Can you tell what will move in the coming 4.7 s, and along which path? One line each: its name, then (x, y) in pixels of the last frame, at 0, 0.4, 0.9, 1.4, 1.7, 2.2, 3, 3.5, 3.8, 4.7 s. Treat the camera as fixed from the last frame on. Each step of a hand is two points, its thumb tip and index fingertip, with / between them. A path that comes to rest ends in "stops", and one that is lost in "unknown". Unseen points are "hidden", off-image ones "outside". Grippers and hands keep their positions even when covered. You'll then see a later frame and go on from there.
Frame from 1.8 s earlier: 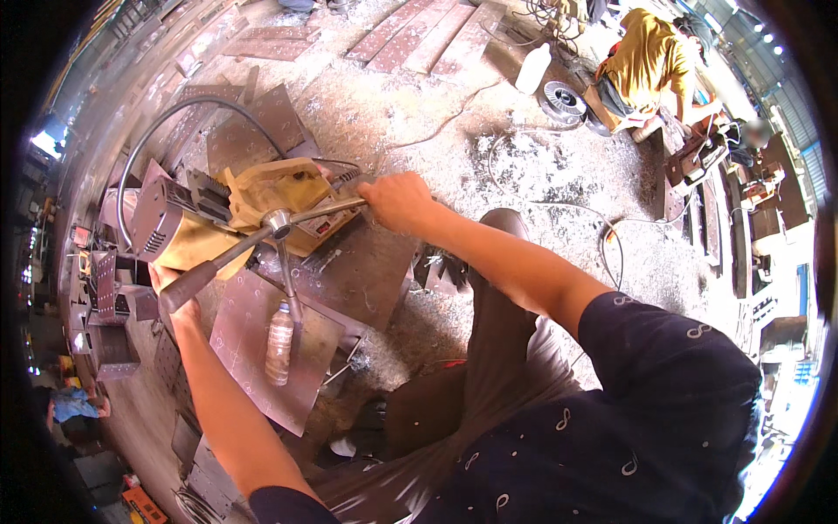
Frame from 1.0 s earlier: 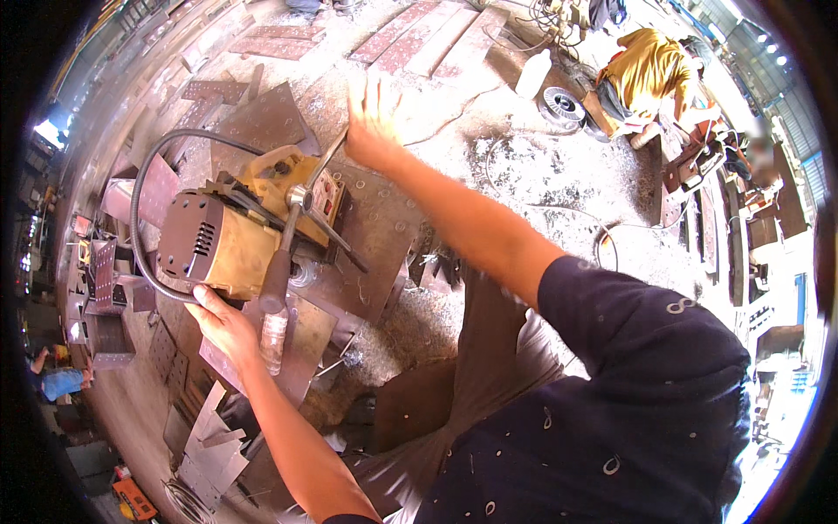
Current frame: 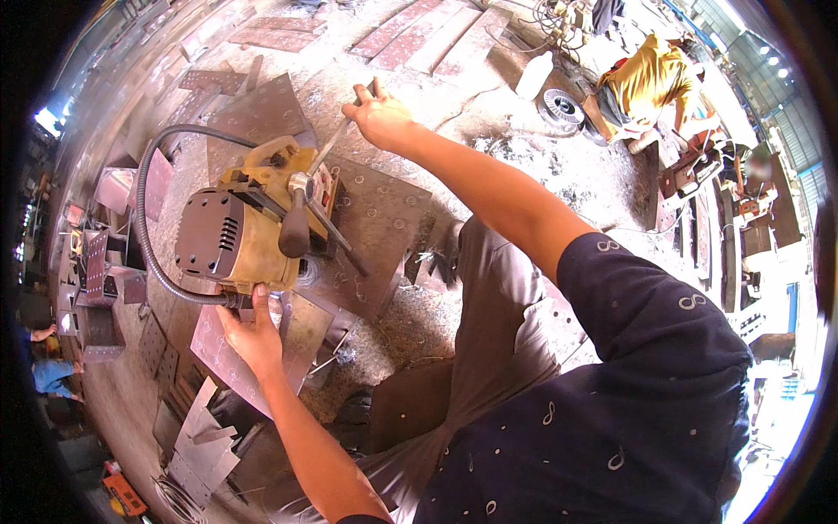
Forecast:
right hand: (365, 120)/(347, 108) (365, 117)/(346, 109) (360, 111)/(344, 103) (334, 115)/(354, 74) (317, 125)/(357, 124) (309, 125)/(335, 136) (307, 127)/(327, 137) stops

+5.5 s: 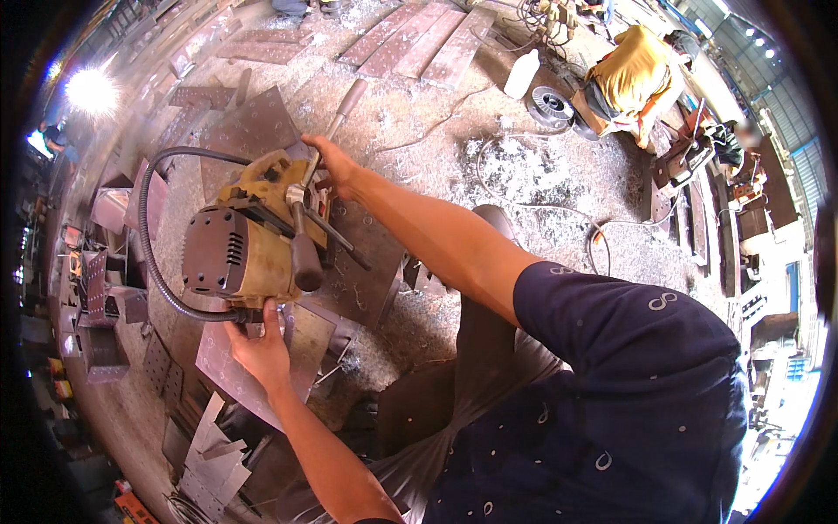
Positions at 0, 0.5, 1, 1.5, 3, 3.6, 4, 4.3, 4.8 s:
yellow magnetic drill press: (262, 233) (229, 269) (236, 277) (241, 261) (238, 264) stops
small clear plastic bottle: (285, 322) (269, 340) stops
left hand: (269, 302)/(235, 297) (259, 343)/(230, 335) (280, 371)/(258, 357) (266, 370)/(242, 348) (338, 400)/(317, 381) (337, 401)/(316, 383) stops
right hand: (301, 140)/(319, 151) (298, 358)/(277, 322) (330, 361)/(318, 318) (333, 356)/(326, 316) (338, 357)/(340, 319) (337, 365)/(339, 325) stops

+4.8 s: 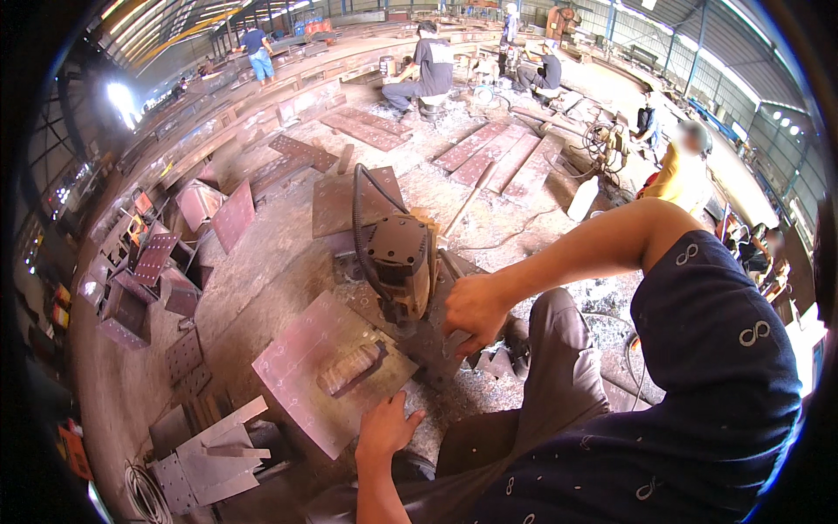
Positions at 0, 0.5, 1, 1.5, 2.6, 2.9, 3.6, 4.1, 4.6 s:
yellow magnetic drill press: (402, 265) (404, 264) (408, 260) (408, 259) (376, 259) (389, 255) (416, 241) (414, 239) (425, 235)
left hand: (421, 413)/(400, 398) (419, 415)/(399, 396) (410, 413)/(389, 393) (386, 428)/(366, 414) (357, 276)/(325, 283) (363, 271)/(333, 274) (368, 247)/(349, 251) (378, 242)/(359, 241) (387, 243)/(366, 248)
right hand: (463, 356)/(467, 331) (460, 357)/(462, 333) (458, 353)/(458, 328) (469, 195)/(458, 180) (446, 273)/(444, 272) (472, 235)/(467, 233) (501, 219)/(497, 215) (501, 216)/(494, 208) (497, 212)/(509, 188)

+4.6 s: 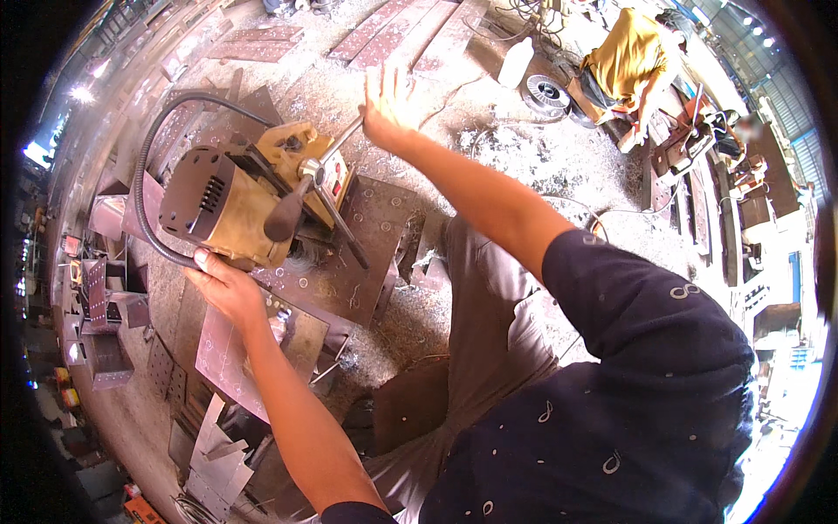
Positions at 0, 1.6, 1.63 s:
left hand: (197, 252)/(193, 254) (226, 261)/(216, 261) (225, 262)/(215, 261)
right hand: (358, 119)/(368, 82) (372, 122)/(364, 110) (370, 122)/(362, 110)

